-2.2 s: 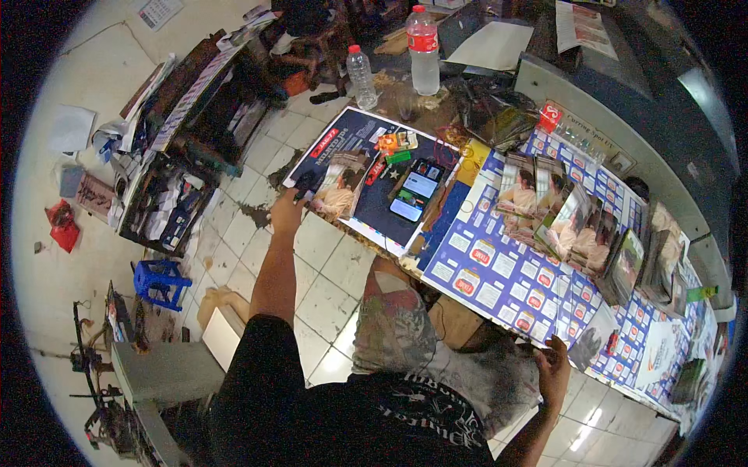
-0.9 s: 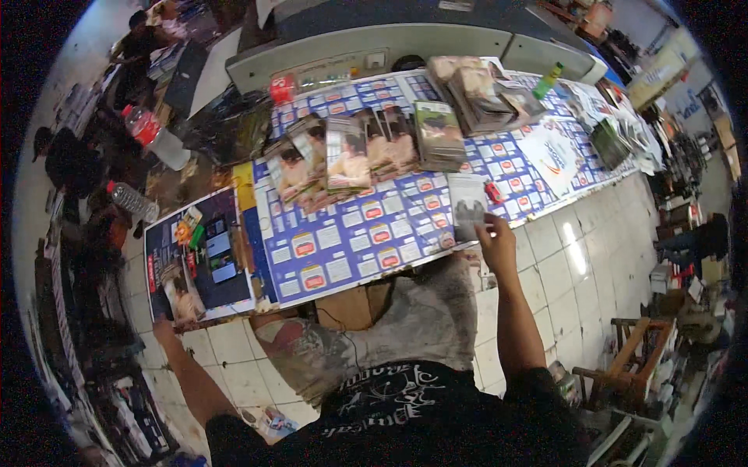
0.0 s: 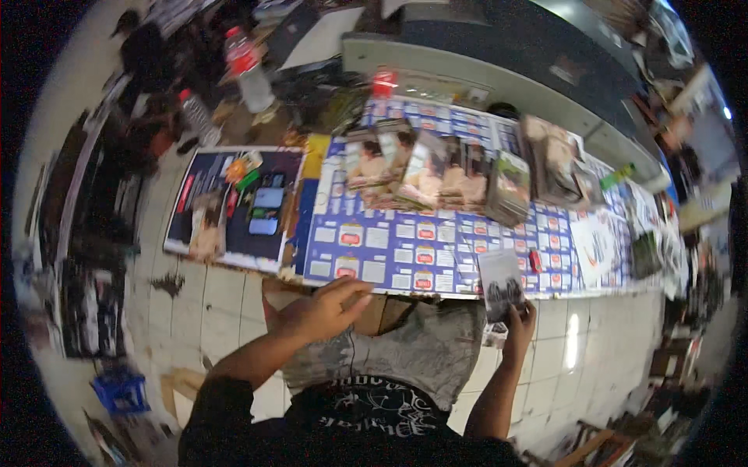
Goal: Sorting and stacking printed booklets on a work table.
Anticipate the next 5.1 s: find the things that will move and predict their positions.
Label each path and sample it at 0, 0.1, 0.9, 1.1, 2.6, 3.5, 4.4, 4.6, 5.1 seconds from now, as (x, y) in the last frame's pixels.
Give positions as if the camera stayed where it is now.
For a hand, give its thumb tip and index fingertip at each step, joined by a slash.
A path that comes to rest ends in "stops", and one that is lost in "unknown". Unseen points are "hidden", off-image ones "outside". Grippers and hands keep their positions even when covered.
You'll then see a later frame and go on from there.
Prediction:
folded printed booklet: (501, 286) (505, 279) (358, 278) (358, 283) (379, 252) stops
left hand: (367, 298)/(367, 285) (382, 309)/(385, 295) (366, 291)/(373, 281) (352, 285)/(363, 278) (354, 254)/(352, 233) (358, 270)/(355, 231) stops
right hand: (512, 305)/(522, 297) (517, 304)/(529, 295) (382, 296)/(393, 268) (376, 296)/(379, 279) (384, 261)/(384, 238) (371, 265)/(373, 237) (376, 247)/(379, 224) stops

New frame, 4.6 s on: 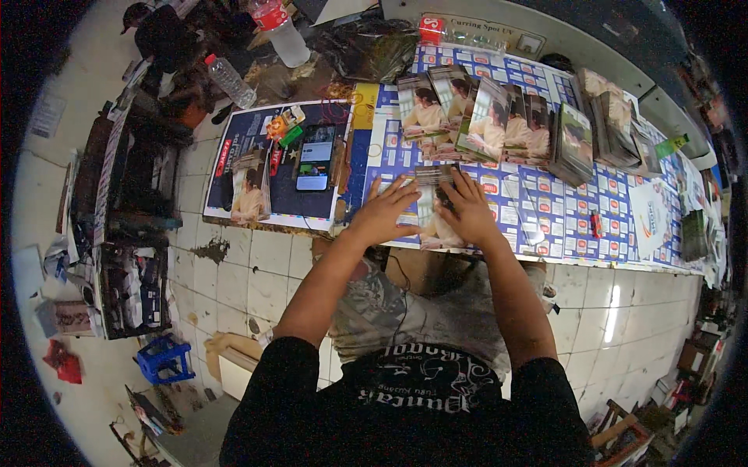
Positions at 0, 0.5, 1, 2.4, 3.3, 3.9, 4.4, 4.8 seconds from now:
folded printed booklet: (439, 208) (438, 207) (439, 205) (437, 202) (480, 121) stops
clear plastic creasing tool: (526, 215) (526, 215) (515, 208) (484, 249) (535, 212) stops
left hand: (417, 229)/(417, 192) (418, 228)/(416, 189) (423, 231)/(419, 189) (416, 232)/(429, 185) (469, 172)/(480, 142) (413, 227)/(411, 194) (411, 223)/(406, 196) (409, 220)/(404, 197)
right hand: (438, 204)/(443, 181) (437, 205)/(443, 183) (505, 203)/(522, 187) (492, 252)/(475, 241) (570, 181)/(585, 172) (548, 162)/(571, 132) (569, 166)/(576, 146) (583, 160)/(582, 141)

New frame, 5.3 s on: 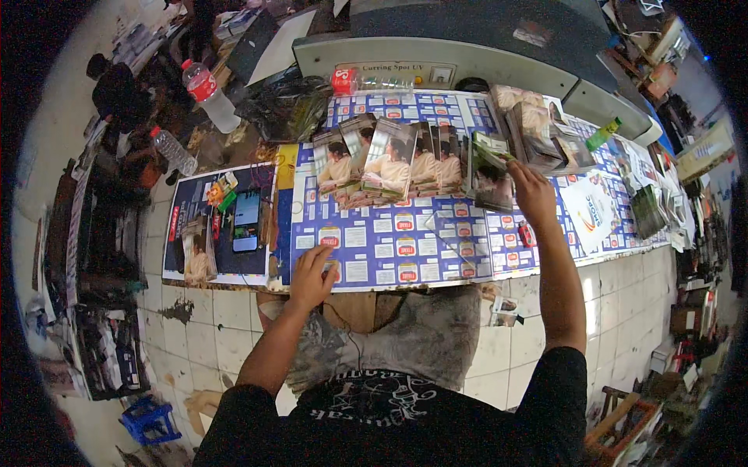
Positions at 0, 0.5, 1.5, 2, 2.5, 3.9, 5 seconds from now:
folded printed booklet: hidden hidden (495, 244) (493, 238) (360, 276) (393, 251) (365, 255)
small bunch of printed booklets: (492, 161) (491, 165) (492, 247) stops
left hand: (333, 264)/(329, 246) (470, 174)/(478, 188) (360, 265)/(360, 248) (343, 278)/(343, 264) (341, 262)/(346, 249) (374, 265)/(387, 240) (343, 256)/(340, 236)
right hand: (519, 179)/(512, 160) (499, 205)/(499, 187) (507, 265)/(519, 277) (487, 271)/(493, 250) (392, 266)/(395, 249) (414, 256)/(422, 244) (363, 262)/(363, 239)

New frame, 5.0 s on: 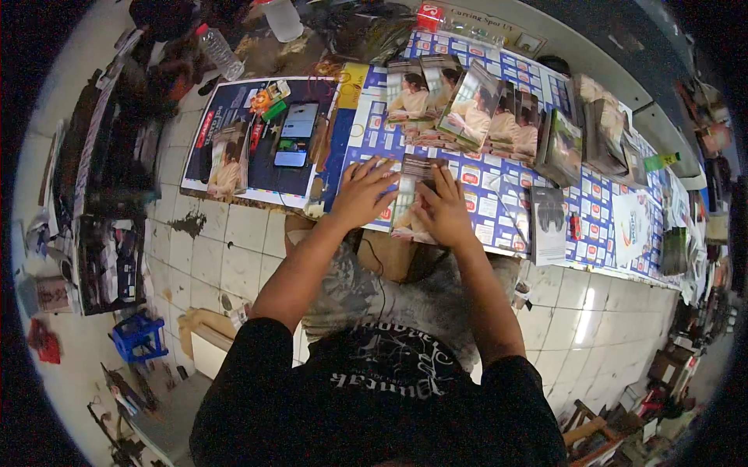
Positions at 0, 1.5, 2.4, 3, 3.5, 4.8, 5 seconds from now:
folded printed booklet: (418, 198) (418, 197) (419, 198) (416, 195) (439, 199) (486, 94) (486, 94)
folded printed booklet: (548, 224) (548, 224) (548, 224) (548, 224) (549, 225) (462, 233) (430, 193)
clear plastic creasing tool: (512, 214) (487, 203) (452, 179) (441, 235) (510, 214) stops
left hand: (394, 194)/(396, 171) (397, 211)/(414, 185) (390, 213)/(412, 190) (389, 207)/(412, 187) (407, 224)/(431, 205) (445, 236)/(445, 214) (418, 209)/(425, 202)
right hand: (415, 205)/(420, 181) (480, 200)/(498, 182) (461, 187)/(444, 172) (455, 238)/(434, 222) (505, 214)/(519, 196) (479, 222)/(478, 200) (452, 200)/(480, 172)

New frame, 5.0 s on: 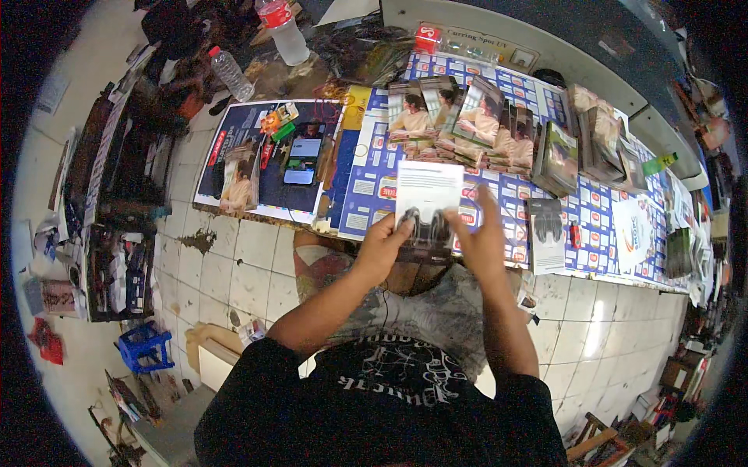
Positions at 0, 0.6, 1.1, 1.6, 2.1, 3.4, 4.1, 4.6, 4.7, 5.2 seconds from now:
folded printed booklet: (428, 208) (398, 220) (440, 211) (436, 212) (421, 212) (413, 209) stops
clear plastic creasing tool: (507, 225) (507, 225) (507, 225) (507, 225) (507, 225) (507, 225) (466, 216) (461, 178) (459, 176) (459, 239)
left hand: (418, 224)/(424, 218) (369, 210)/(403, 207) (398, 205)/(400, 176) (418, 220)/(433, 199) (389, 211)/(392, 190) (391, 227)/(392, 190) (388, 230)/(405, 200) (386, 232)/(406, 201) (386, 232)/(406, 200) (387, 234)/(401, 196)
right hand: (449, 214)/(475, 186) (421, 224)/(422, 203) (466, 215)/(476, 204) (469, 205)/(457, 204) (429, 215)/(434, 192) (409, 221)/(414, 196) (460, 230)/(472, 206) (454, 184)/(456, 165) (452, 182)/(453, 162) (461, 245)/(453, 225)

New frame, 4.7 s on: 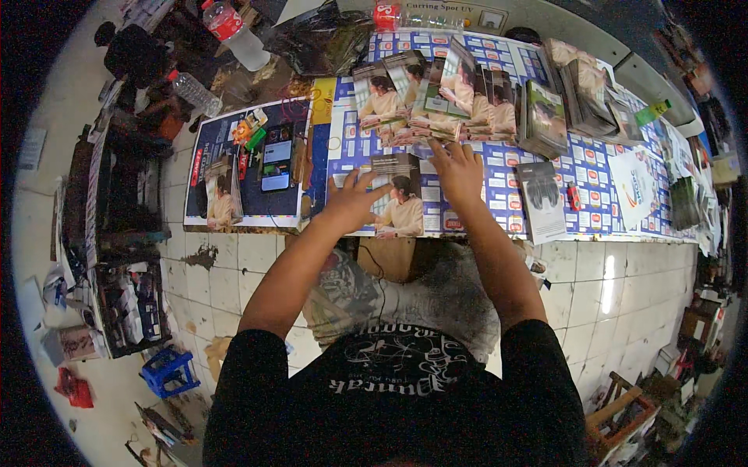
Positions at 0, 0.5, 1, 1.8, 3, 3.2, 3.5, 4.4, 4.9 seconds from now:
folded printed booklet: (397, 195) (395, 192) (446, 186) (457, 83) stops
folded printed booklet: (541, 201) (541, 201) (541, 201) (541, 192) (416, 196) (417, 191) (419, 189) (392, 195) (391, 191)
clear plastic creasing tool: (438, 152) (449, 217) (497, 198) stops
left hand: (374, 220)/(389, 185) (375, 222)/(385, 181) (423, 196)/(442, 184) (457, 203)/(464, 165) (381, 201)/(379, 185) (380, 194)/(362, 171) (396, 199)/(398, 172) (366, 198)/(364, 176) (374, 216)/(366, 175)
right hand: (434, 159)/(432, 138) (453, 222)/(441, 203) (520, 211)/(528, 196) (557, 214)/(558, 206) (437, 203)/(435, 196) (449, 193)/(454, 183) (448, 193)/(453, 181) (395, 199)/(393, 173) unknown

